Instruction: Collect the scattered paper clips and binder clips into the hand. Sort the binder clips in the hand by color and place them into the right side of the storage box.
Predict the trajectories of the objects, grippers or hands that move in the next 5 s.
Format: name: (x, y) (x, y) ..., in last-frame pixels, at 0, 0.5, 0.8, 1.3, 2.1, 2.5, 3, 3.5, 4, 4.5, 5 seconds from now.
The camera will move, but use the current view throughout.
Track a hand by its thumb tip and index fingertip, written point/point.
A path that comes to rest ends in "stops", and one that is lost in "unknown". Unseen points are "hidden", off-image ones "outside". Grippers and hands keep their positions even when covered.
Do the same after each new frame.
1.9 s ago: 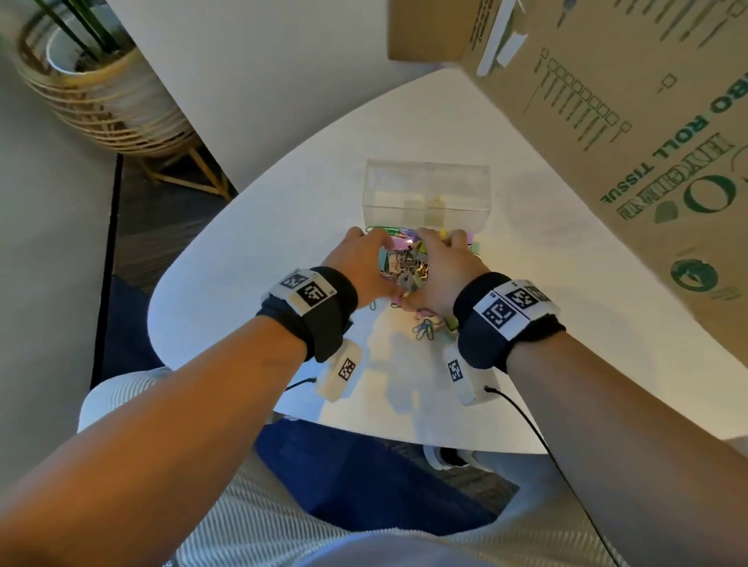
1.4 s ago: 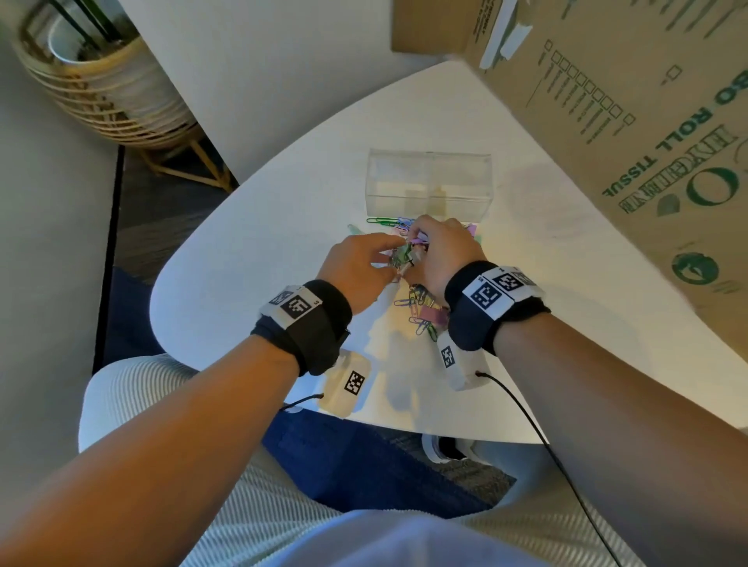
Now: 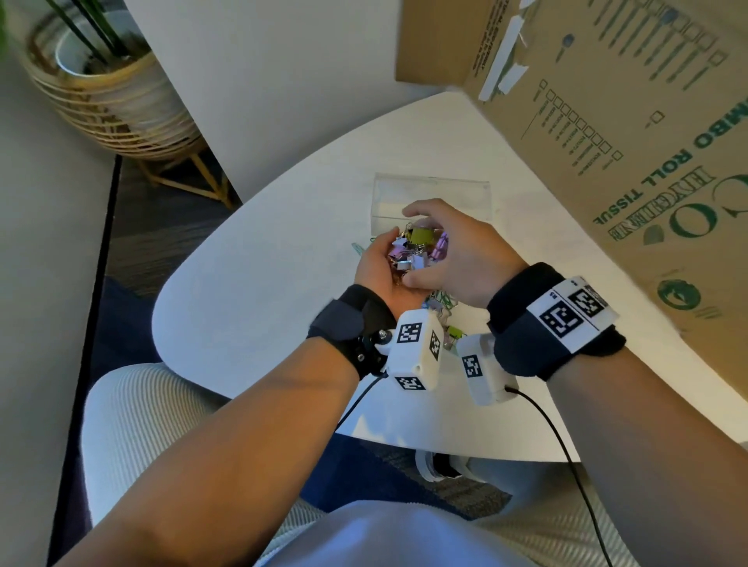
bunch of colorful paper clips and binder clips: (414, 250) (407, 271) (410, 271) (403, 286) (403, 290) (401, 292) (400, 281) (400, 298) (397, 304) (401, 299) (404, 299)
clear plastic storage box: (430, 203) (430, 203) (430, 203) (430, 203) (430, 203) (430, 203) (430, 203) (421, 202) (415, 210) (420, 214) (420, 214)
purple binder clip: (439, 247) (441, 248) (451, 233) (479, 223) hidden hidden hidden hidden hidden (450, 202) (454, 213)
lime green binder clip: (422, 236) (407, 243) (409, 241) (402, 258) (405, 265) (404, 266) (403, 256) (406, 271) (404, 278) (405, 271) (409, 271)
pale blue binder clip: (417, 262) (420, 288) (420, 289) (409, 304) (407, 311) (405, 313) (405, 302) (403, 319) (400, 326) (403, 321) (406, 322)
left hand: (407, 229)/(439, 230) (405, 248)/(434, 238) (407, 247)/(431, 239) (410, 258)/(426, 254) (412, 265)/(426, 260) (408, 267)/(425, 262) (401, 255)/(425, 252) (399, 273)/(424, 269) (399, 281)/(419, 274) (398, 275)/(426, 268) (404, 277)/(431, 270)
right hand: (405, 281)/(404, 210) (431, 267)/(412, 226) (429, 242)/(425, 229) (486, 216)/(482, 219) (444, 219)/(462, 187) (468, 208)/(468, 196) (458, 212)/(450, 170) (406, 230)/(393, 167) (402, 228)/(412, 231) (459, 199)/(454, 184) (437, 244)/(422, 233)

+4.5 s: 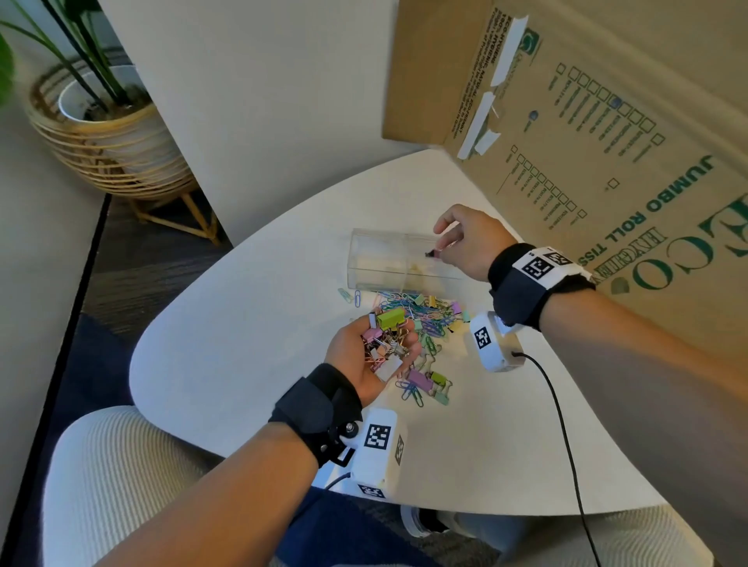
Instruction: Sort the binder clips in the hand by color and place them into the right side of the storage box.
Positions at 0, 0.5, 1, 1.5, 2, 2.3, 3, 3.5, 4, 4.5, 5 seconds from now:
bunch of colorful paper clips and binder clips: (386, 345) (389, 346) (394, 345) (389, 347) (391, 346) (384, 327) (383, 325) (378, 333) (383, 324) (381, 320) (381, 318)
purple binder clip: (432, 253) (437, 264) (443, 280) stops
lime green binder clip: (390, 317) (393, 318) (407, 309) (459, 262) (431, 267) (421, 267) stops
pale blue binder clip: (388, 367) (390, 369) (396, 367) (391, 370) (393, 369) (390, 347) (388, 347) (383, 355) (390, 347) stops
left hand: (383, 321)/(410, 315) (390, 323)/(415, 317) (396, 317)/(414, 312) (386, 321)/(408, 319) (389, 319)/(409, 317) (380, 305)/(404, 294) (374, 300)/(398, 295) (373, 308)/(395, 302) (379, 304)/(403, 294) (378, 296)/(402, 289) (372, 298)/(399, 290)
right hand: (441, 250)/(436, 235) (420, 294)/(406, 283) (412, 318)/(403, 305) (467, 271)/(468, 263) (450, 263)/(441, 258) (410, 341)/(406, 315) (442, 288)/(443, 283) (438, 245)/(430, 240) (403, 329)/(398, 311) (401, 322)/(387, 298) (441, 282)/(430, 269)

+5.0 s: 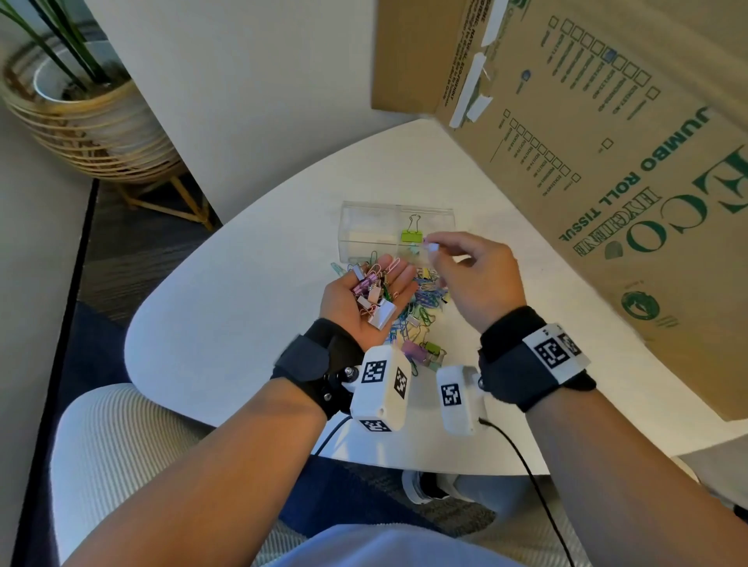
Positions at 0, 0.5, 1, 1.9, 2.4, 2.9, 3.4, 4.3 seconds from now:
bunch of colorful paper clips and binder clips: (374, 290) (373, 295) (384, 283) (390, 286) (384, 302) (379, 299) (391, 312) (378, 302)
pale blue binder clip: (382, 313) (382, 317) (395, 317) (420, 293) (443, 243) hidden hidden (418, 247)
left hand: (364, 270)/(391, 261) (364, 272)/(393, 266) (385, 262)/(410, 257) (380, 265)/(409, 260) (377, 283)/(406, 276) (373, 279)/(400, 274) (396, 277)/(416, 272) (379, 273)/(401, 273)
right hand: (433, 249)/(421, 237) (424, 244)/(417, 236) (389, 306)/(394, 295) (423, 279)/(419, 262) (447, 233)/(454, 232) (424, 245)/(417, 248) (388, 286)/(390, 278) (432, 217)/(429, 216)

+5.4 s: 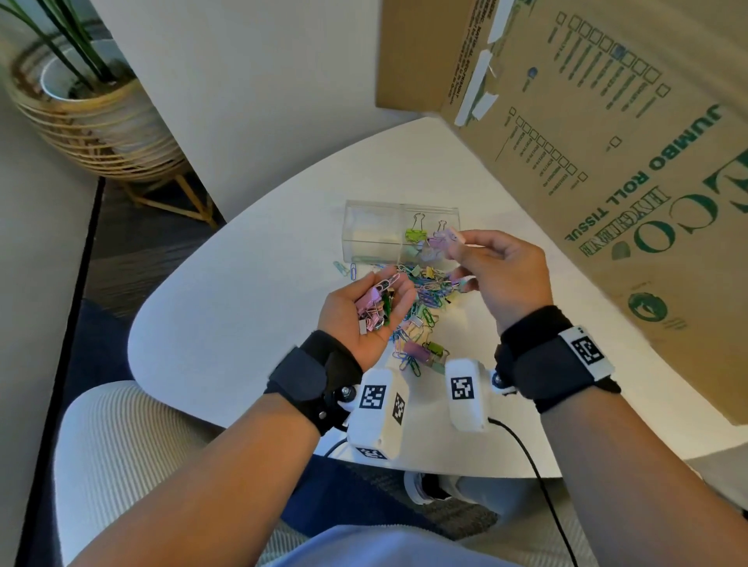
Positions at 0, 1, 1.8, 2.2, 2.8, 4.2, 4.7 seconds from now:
pink binder clip: (369, 299) (372, 296) (374, 303) (378, 305) (374, 295) (431, 213) (422, 242)
left hand: (375, 276)/(397, 273) (369, 271)/(399, 269) (375, 278)/(407, 276) (378, 281)/(410, 278) (381, 268)/(404, 265) (385, 278)/(412, 275) (387, 282)/(412, 277)
right hand: (448, 245)/(449, 238) (406, 291)/(383, 275) (440, 237)/(437, 225) (430, 227)/(421, 219) (384, 324)/(366, 295) (444, 208)/(436, 200) (410, 276)/(397, 270)

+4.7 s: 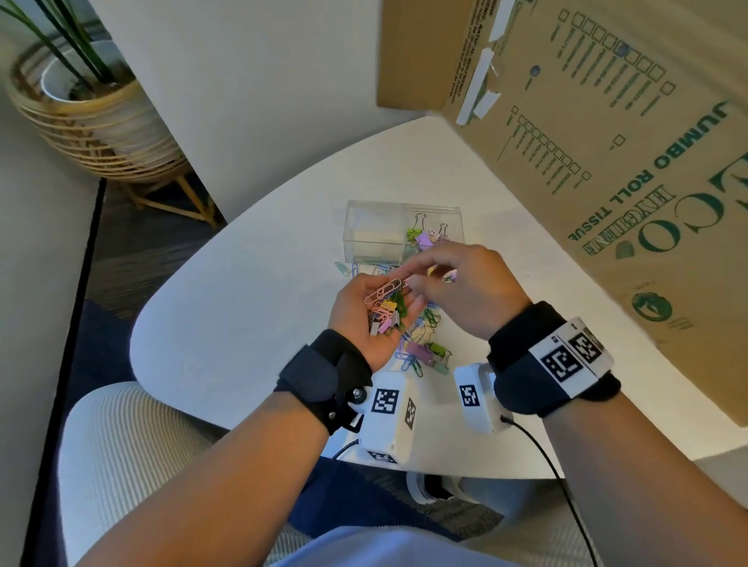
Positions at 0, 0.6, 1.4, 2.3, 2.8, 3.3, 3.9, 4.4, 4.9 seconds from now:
right hand: (412, 278)/(398, 271) (391, 309)/(382, 301) (454, 210)/(452, 197) (390, 315)/(384, 306) (423, 266)/(415, 256) (449, 223)/(445, 212) (390, 331)/(369, 319) (398, 322)/(373, 312) (401, 279)/(400, 262)

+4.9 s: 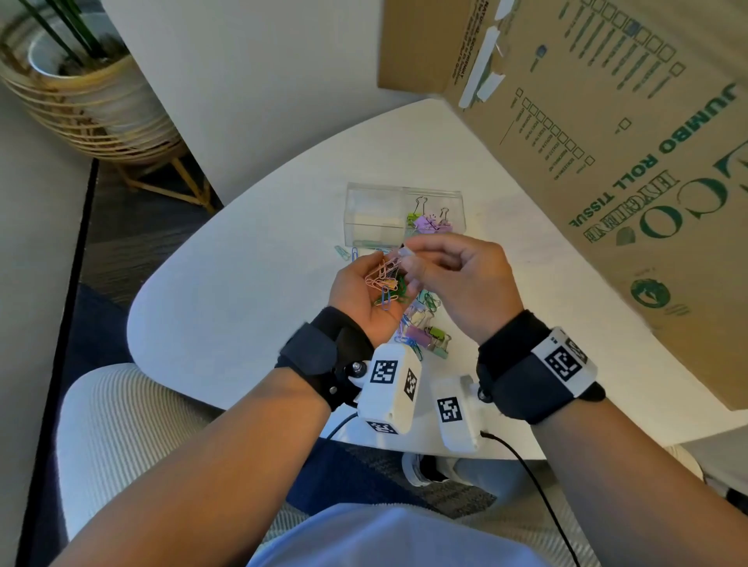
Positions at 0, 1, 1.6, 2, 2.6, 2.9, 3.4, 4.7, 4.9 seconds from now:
left hand: (381, 255)/(411, 257) (375, 260)/(406, 254) (382, 259)/(410, 254) (379, 259)/(407, 255) (386, 259)/(412, 256) (382, 261)/(410, 258) (391, 251)/(419, 248) (368, 249)/(402, 245) (373, 248)/(406, 242)
right hand: (403, 260)/(403, 243) (393, 288)/(391, 276) (395, 293)/(381, 281) (395, 303)/(378, 281) (396, 291)/(386, 275) (396, 303)/(380, 292) (393, 266)/(398, 244) (399, 284)/(383, 266) (392, 297)/(382, 286)

